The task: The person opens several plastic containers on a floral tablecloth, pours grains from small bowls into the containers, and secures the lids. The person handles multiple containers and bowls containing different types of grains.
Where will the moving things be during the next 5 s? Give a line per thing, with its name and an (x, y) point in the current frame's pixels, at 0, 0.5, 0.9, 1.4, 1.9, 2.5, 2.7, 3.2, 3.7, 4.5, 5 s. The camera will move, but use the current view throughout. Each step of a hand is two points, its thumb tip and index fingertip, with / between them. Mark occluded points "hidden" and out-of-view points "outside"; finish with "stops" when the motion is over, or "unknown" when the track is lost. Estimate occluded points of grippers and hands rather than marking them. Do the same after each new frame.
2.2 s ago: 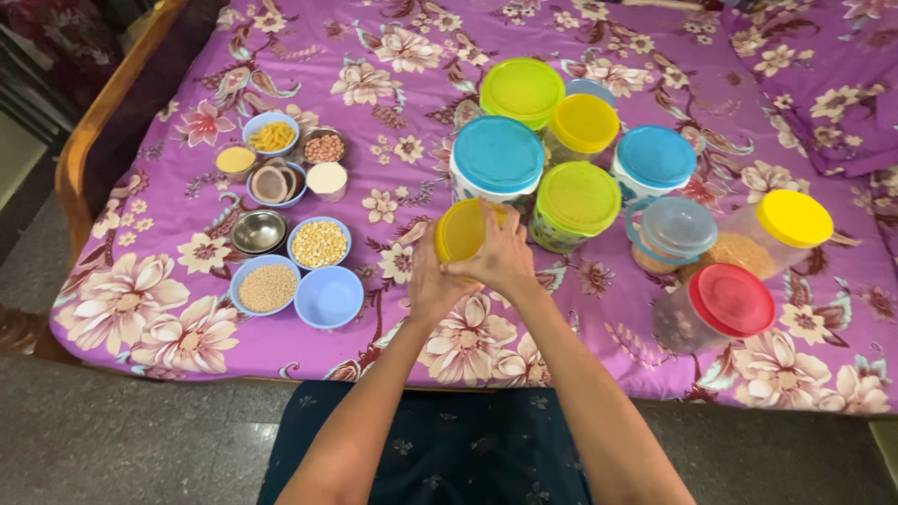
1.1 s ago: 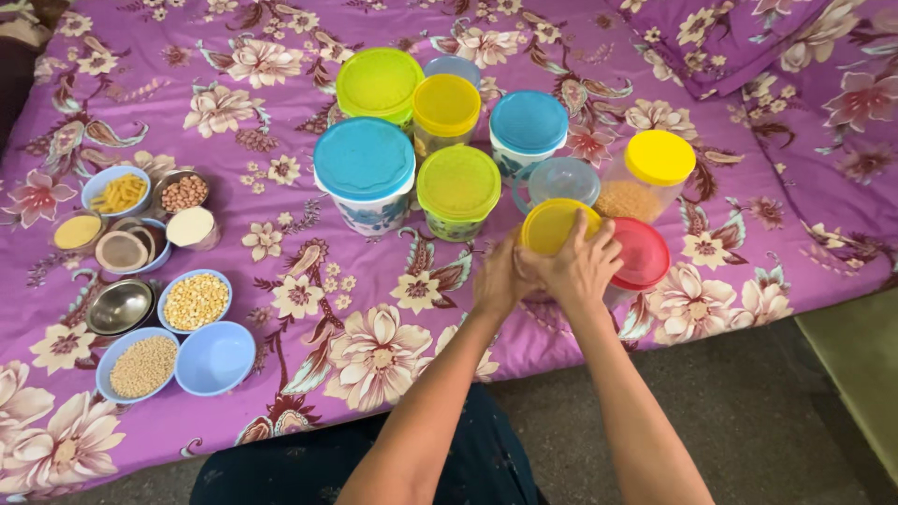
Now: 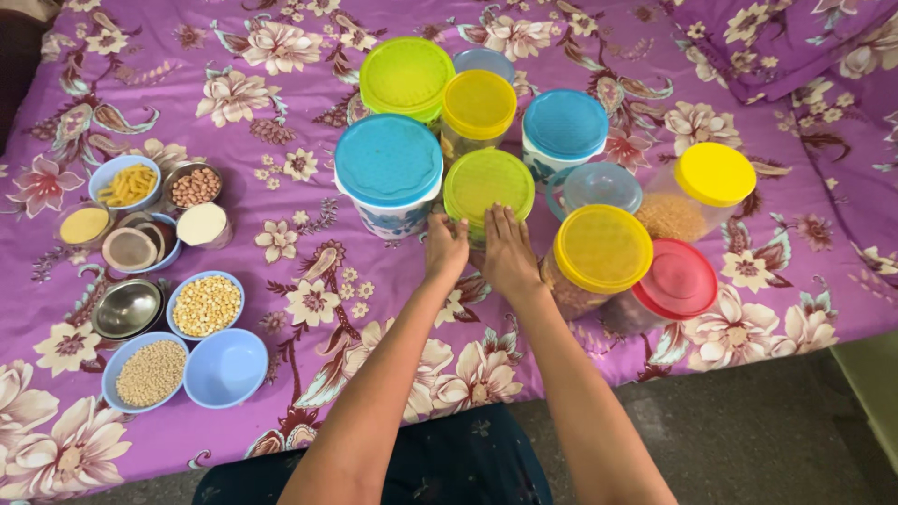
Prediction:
small green plastic container: (487, 203) (483, 229) (469, 244) (380, 275) (349, 283) (348, 283) (345, 283) (342, 281) (340, 282) (341, 283) (337, 272)
translucent green lid: (488, 188) (484, 219) (469, 237) (378, 270) (348, 279) (346, 279) (343, 279) (339, 275) (337, 278) (337, 280) (358, 276)
left hand: (465, 218)/(447, 214) (457, 230)/(431, 203) (441, 257)/(421, 231) (332, 278)/(321, 264) (302, 259)/(279, 268) (284, 258)/(284, 252) (285, 258)/(284, 252) (290, 255)/(276, 250) (279, 261)/(271, 253) (279, 266)/(268, 266) (304, 261)/(291, 254)
right hand: (472, 252)/(491, 207) (484, 244)/(499, 228) (497, 232)/(508, 211) (406, 257)/(410, 242) (367, 263)/(378, 252) (356, 256)/(368, 250) (353, 257)/(363, 249) (351, 254)/(361, 243) (349, 255)/(357, 243) (349, 256)/(360, 244) (375, 254)/(383, 248)

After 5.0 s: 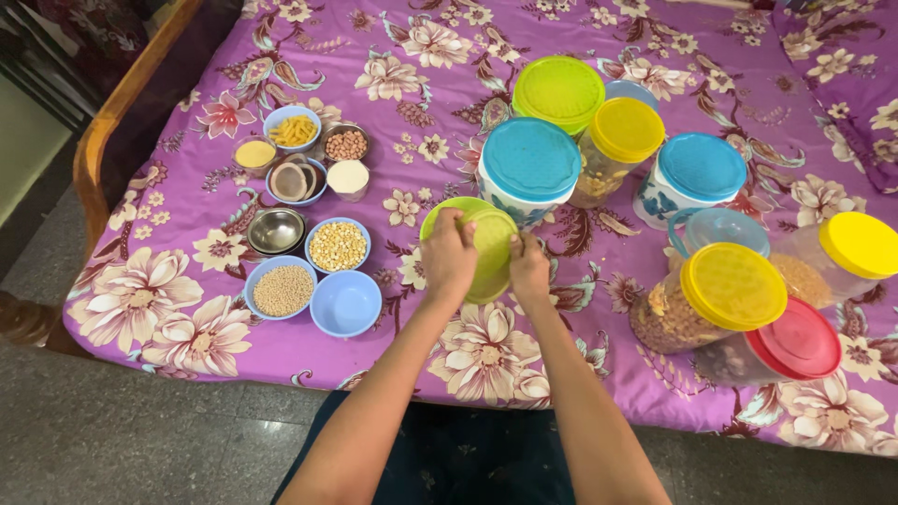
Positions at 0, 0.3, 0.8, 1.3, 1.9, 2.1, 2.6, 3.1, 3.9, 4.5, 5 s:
translucent green lid: (485, 254) (521, 260) (547, 301) stops
light blue bowl for yellow split lentils: (337, 245) (337, 245) (337, 245) (337, 245) (337, 245) (337, 245) (337, 245) (337, 245) (337, 245) (339, 243) (375, 177)
left hand: (470, 221)/(459, 213) (513, 239)/(506, 231) (528, 305)/(527, 292) (510, 325)/(511, 316) (527, 338)/(514, 314) (532, 336)/(515, 302) (488, 306)/(485, 290) (359, 257)/(362, 249) (292, 241)/(294, 239) (303, 253)/(302, 242) (343, 190)/(330, 167)
right hand: (515, 236)/(519, 233) (559, 237)/(525, 249) (565, 285)/(550, 281) (579, 304)/(571, 283) (581, 300)/(580, 286) (581, 299)/(580, 281) (582, 281)/(586, 257) (439, 218)/(436, 203) (369, 255)/(373, 243) (359, 252)/(359, 237) (401, 191)/(405, 170)

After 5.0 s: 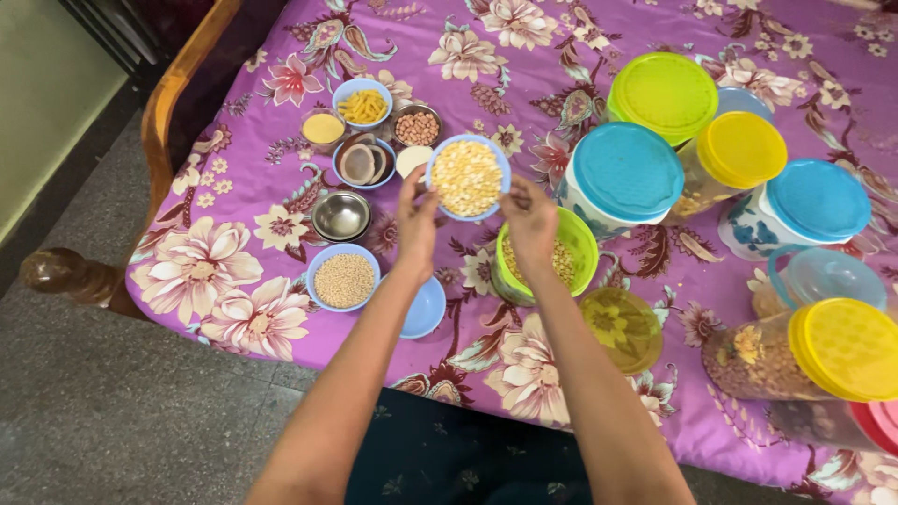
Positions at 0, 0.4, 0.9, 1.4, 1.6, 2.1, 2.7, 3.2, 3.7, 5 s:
light blue bowl for yellow split lentils: (467, 178) (547, 184) (571, 191) (571, 185) (572, 187) stops
left hand: (437, 192)/(425, 164) (516, 196)/(511, 169) (544, 191)/(541, 168) (537, 196)/(535, 177) (539, 197)/(538, 175) (541, 201)/(535, 180) stops
right hand: (499, 199)/(506, 176) (586, 203)/(592, 185) (612, 211)/(612, 195) (607, 214)/(616, 194) (608, 216)/(612, 198) stops

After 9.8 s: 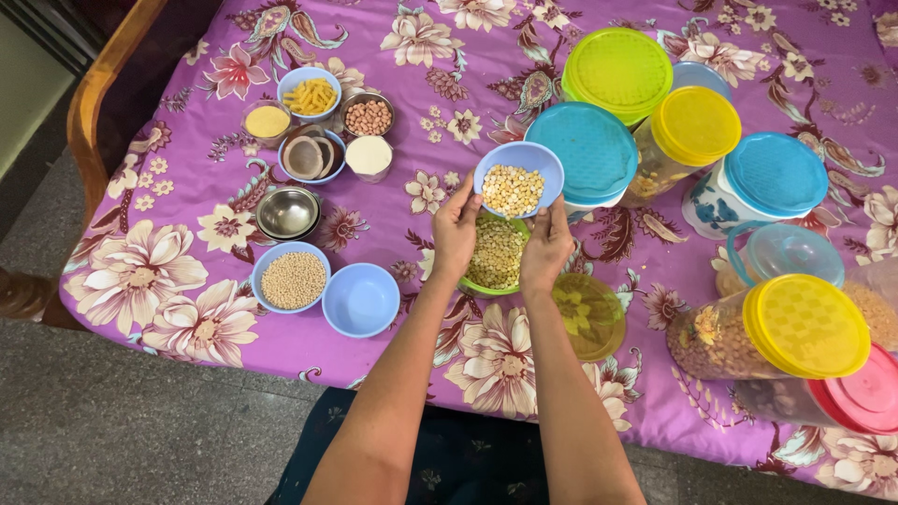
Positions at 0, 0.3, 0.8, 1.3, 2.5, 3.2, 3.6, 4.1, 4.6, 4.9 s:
light blue bowl for yellow split lentils: (519, 180) (519, 180) (517, 181) (519, 183) (518, 190) (520, 205) (527, 210) (507, 220) (431, 212) (356, 253)
left hand: (479, 196)/(474, 171) (480, 196)/(474, 170) (479, 199)/(475, 171) (479, 198)/(476, 184) (476, 207)/(477, 196) (478, 210)/(481, 200) (471, 204)/(476, 199) (475, 205)/(482, 204) (379, 198)/(389, 194) (321, 235)/(323, 237)
right hand: (543, 207)/(556, 187) (542, 208)/(557, 189) (544, 209)/(555, 189) (544, 208)/(556, 187) (544, 215)/(555, 194) (544, 220)/(558, 191) (544, 219)/(551, 204) (533, 219)/(541, 204) (472, 210)/(472, 192) (407, 246)/(406, 249)

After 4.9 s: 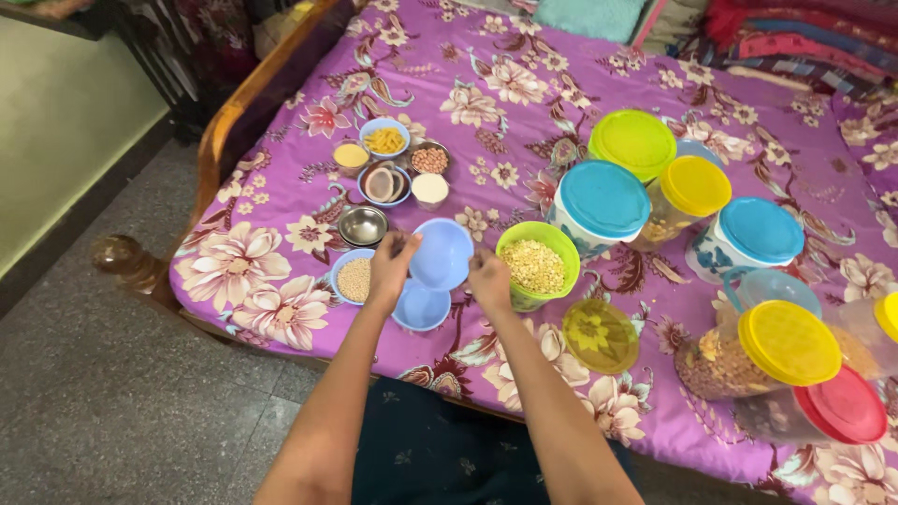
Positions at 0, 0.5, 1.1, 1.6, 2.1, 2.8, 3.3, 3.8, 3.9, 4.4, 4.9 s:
translucent green lid: (600, 335) (600, 335) (600, 335) (600, 335) (609, 343) (611, 315) (634, 261) (547, 276) (545, 271) (543, 258) (546, 258)
light blue bowl for yellow split lentils: (439, 254) (416, 293) (423, 305) stops
left hand: (417, 236)/(413, 241) (390, 288)/(386, 277) (411, 274)/(409, 269) (486, 262)/(485, 262) (521, 290)/(502, 265) (512, 288)/(498, 259) (507, 275)/(496, 260) (539, 293)/(517, 259) (539, 297)/(519, 258) (519, 298)/(509, 256) (522, 292)/(514, 248)
right hand: (471, 257)/(469, 261) (444, 299)/(443, 298) (458, 287)/(451, 286) (569, 274)/(558, 265) (589, 329)/(587, 323) (598, 314)/(613, 308) (686, 272)/(682, 273) (587, 284)/(590, 291) (572, 287)/(589, 289) (556, 286)/(574, 256) (552, 277)/(568, 250)

